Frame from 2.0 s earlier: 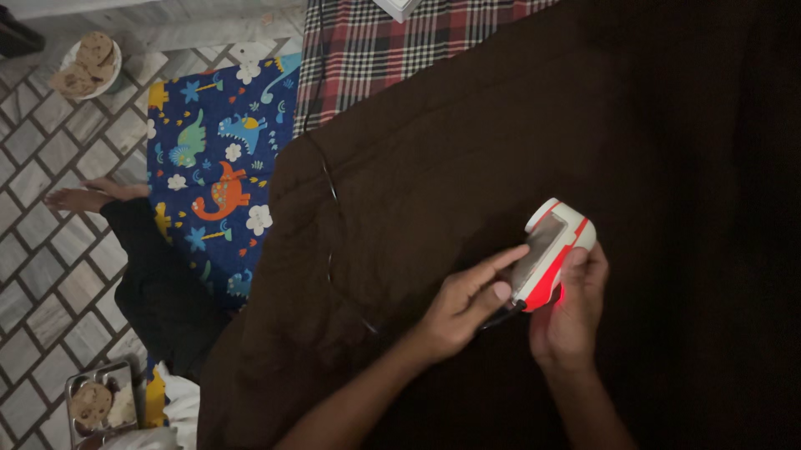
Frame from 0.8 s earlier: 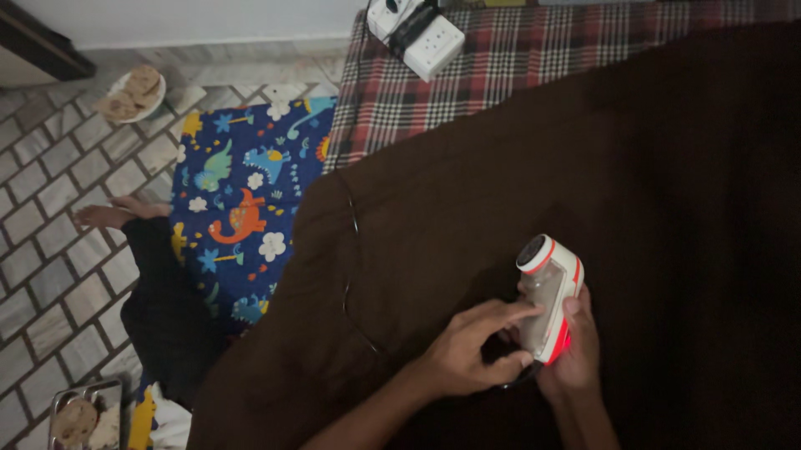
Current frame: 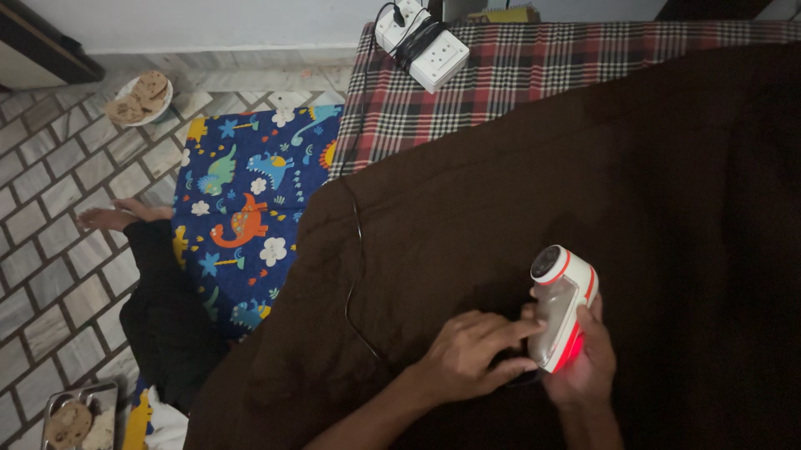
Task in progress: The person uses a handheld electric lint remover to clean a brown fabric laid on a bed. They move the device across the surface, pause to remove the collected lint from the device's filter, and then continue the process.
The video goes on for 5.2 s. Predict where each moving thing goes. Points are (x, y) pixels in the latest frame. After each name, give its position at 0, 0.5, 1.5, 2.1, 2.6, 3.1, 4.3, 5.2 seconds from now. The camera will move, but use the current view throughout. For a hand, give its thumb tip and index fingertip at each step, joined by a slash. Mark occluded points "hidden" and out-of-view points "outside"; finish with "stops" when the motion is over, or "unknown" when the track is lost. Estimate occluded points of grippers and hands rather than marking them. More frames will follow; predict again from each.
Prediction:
white and red electric lint remover: (562, 306) (563, 308) (563, 308) (584, 302) (635, 291) (563, 293) (571, 278) (518, 284)
left hand: (536, 370)/(541, 324) (532, 370)/(539, 328) (530, 368)/(536, 325) (521, 358)/(528, 316) (495, 336)/(493, 283) (494, 346)/(473, 266) stops
right hand: (587, 306)/(568, 272) (585, 307)/(582, 266) (580, 308)/(586, 269) (592, 300)/(615, 266) (618, 301)/(668, 272) (550, 313)/(581, 270) (556, 294)/(598, 255) (509, 306)/(543, 264)

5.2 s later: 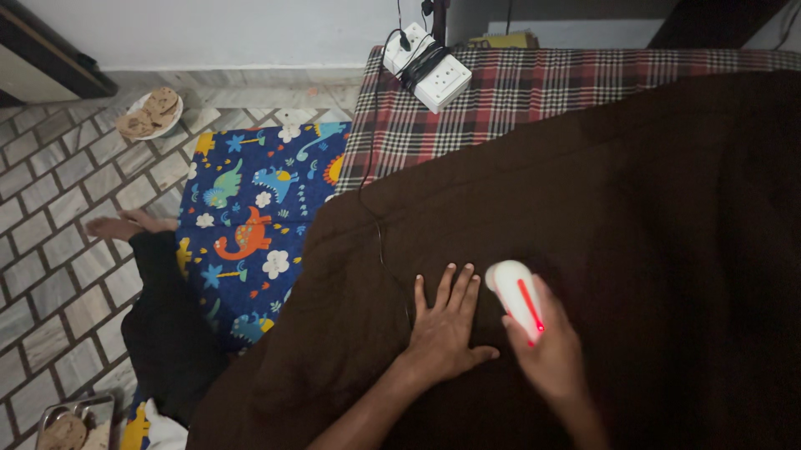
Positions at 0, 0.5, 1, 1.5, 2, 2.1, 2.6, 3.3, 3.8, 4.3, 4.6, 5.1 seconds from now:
white and red electric lint remover: (516, 297) (634, 284) (601, 283) (504, 308) (635, 280) (578, 281) (645, 275) (610, 272) (518, 276) (636, 259) (485, 252) (546, 229)
left hand: (495, 360)/(470, 277) (494, 358)/(472, 277) (495, 361)/(470, 276) (494, 361)/(467, 273) (496, 359)/(471, 276) (497, 358)/(470, 272) (495, 355)/(470, 274) (492, 360)/(469, 276) (492, 353)/(469, 277) (490, 357)/(470, 279) (489, 348)/(467, 275) (482, 347)/(470, 291)
right hand: (507, 319)/(540, 278) (613, 295)/(667, 274) (586, 301)/(620, 271) (501, 328)/(532, 286) (615, 287)/(665, 268) (566, 301)/(597, 269) (619, 286)/(657, 261) (593, 291)/(627, 264) (507, 299)/(543, 260) (613, 266)/(663, 248) (481, 274)/(509, 234) (532, 250)/(565, 215)

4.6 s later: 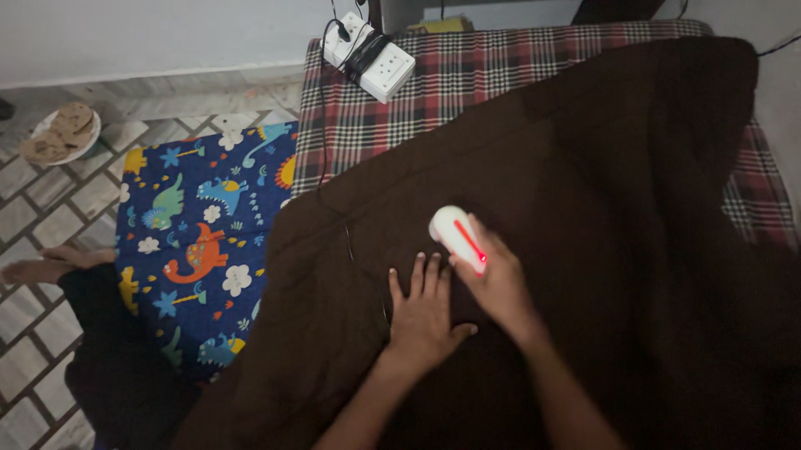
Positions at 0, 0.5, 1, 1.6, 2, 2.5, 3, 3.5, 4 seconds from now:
white and red electric lint remover: (458, 238) (510, 208) (588, 238) (587, 244) (438, 274) (494, 205) (533, 212) (487, 219) (469, 223)
left hand: (473, 329)/(443, 262) (467, 329)/(448, 277) (457, 336)/(438, 331) (449, 358)/(433, 334) stops
right hand: (457, 259)/(479, 216) (501, 229)/(527, 193) (570, 249)/(605, 220) (571, 258)/(610, 230) (441, 295)/(463, 252) (485, 221)/(511, 186) (521, 227)/(555, 199) (475, 234)/(510, 201) (462, 240)/(493, 204)

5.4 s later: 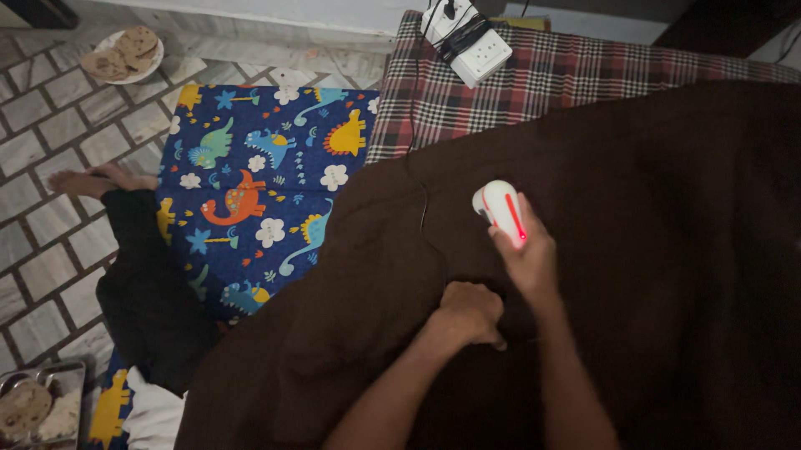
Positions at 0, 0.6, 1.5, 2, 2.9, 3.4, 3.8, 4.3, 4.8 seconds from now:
white and red electric lint remover: (502, 212) (488, 209) (455, 170) (573, 120) (556, 138) (575, 115) (634, 128) (611, 228) (589, 283)
left hand: (499, 352)/(484, 323) (503, 351)/(485, 323) (504, 347)/(484, 329) (508, 354)/(487, 326) (509, 350)/(487, 328) (511, 352)/(490, 333) (507, 352)/(485, 334) (502, 338)/(480, 321) (497, 333)/(475, 324)
right hand: (493, 228)/(524, 194) (481, 225)/(510, 187) (449, 188)/(471, 147) (560, 136)/(588, 106) (546, 163)/(577, 123) (569, 133)/(583, 107) (618, 145)/(662, 120) (597, 242)/(638, 213) (581, 298)/(621, 269)

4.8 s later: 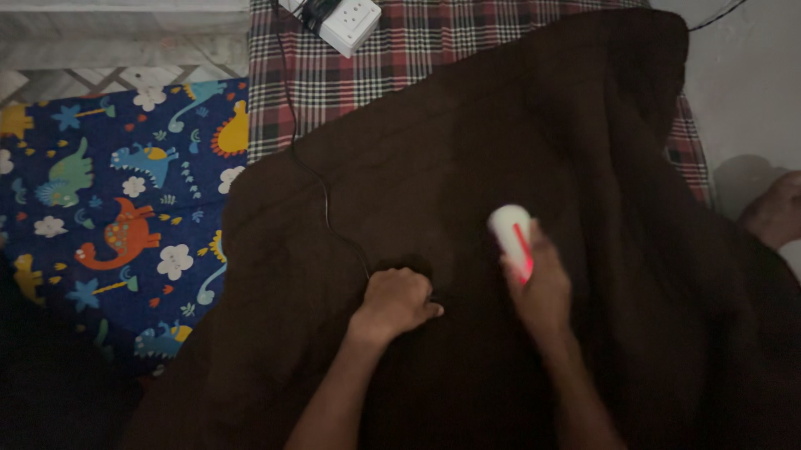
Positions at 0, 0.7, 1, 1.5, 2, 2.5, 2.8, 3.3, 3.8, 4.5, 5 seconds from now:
white and red electric lint remover: (513, 241) (608, 153) (584, 223) (486, 318) (523, 290) (468, 268) (410, 308) (524, 221) (489, 322) (514, 187) (504, 288)
black power cord: (330, 228) (335, 256) (353, 260) (385, 270) (382, 267) (367, 252) (361, 241) (363, 239) (371, 241) (369, 248) (371, 251)
left hand: (439, 313)/(417, 310) (441, 299)/(421, 294) (438, 288)/(421, 281) (394, 279)/(387, 262) (373, 265)/(391, 261) (354, 252)/(378, 249) (364, 225)/(371, 215) (380, 222)/(376, 218) stops
right hand: (509, 258)/(538, 220) (595, 169)/(638, 139) (578, 236)/(612, 207) (483, 340)/(508, 301) (512, 308)/(543, 275) (459, 289)/(488, 251) (412, 329)/(429, 282) (515, 236)/(547, 204) (482, 343)/(509, 303) (507, 204)/(538, 173) (497, 308)/(524, 270)

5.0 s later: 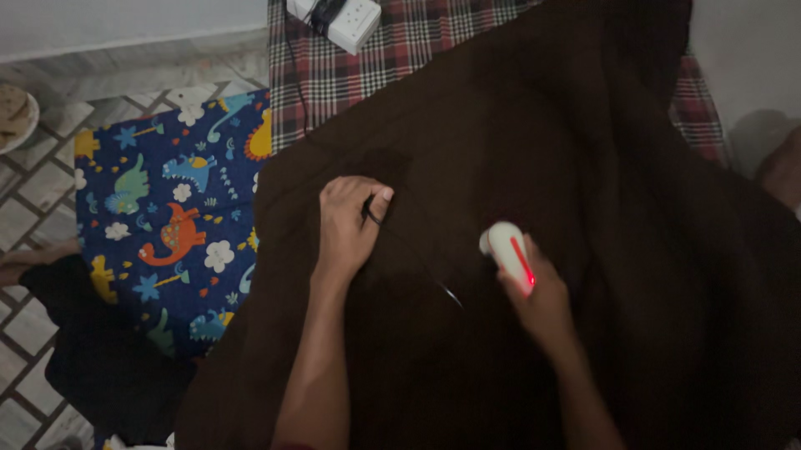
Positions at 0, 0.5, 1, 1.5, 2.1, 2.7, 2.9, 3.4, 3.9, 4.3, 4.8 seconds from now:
white and red electric lint remover: (509, 255) (515, 253) (492, 201) (526, 246) (494, 170) (571, 249) (554, 246) (512, 255) (461, 226) (475, 232) (475, 233)
black power cord: (372, 215) (371, 208) (374, 206) (373, 208) (368, 197) (381, 214) (376, 195) stops
left hand: (386, 190)/(382, 193) (391, 187)/(386, 187) (394, 189)/(391, 191) (395, 189)/(390, 189) (396, 185)/(393, 188) (398, 202)/(397, 192) (367, 222)/(398, 188) (464, 239)/(463, 196) (463, 248)/(446, 177) (481, 257)/(461, 191) (482, 257)/(461, 191)
right hand: (503, 274)/(529, 237) (507, 271)/(538, 238) (486, 218)/(515, 183) (515, 261)/(549, 230) (478, 182)/(516, 159) (588, 253)/(563, 237) (582, 254)/(550, 237) (547, 250)/(497, 245) (596, 241)/(574, 215) (546, 249)/(532, 218) (505, 272)/(510, 226)

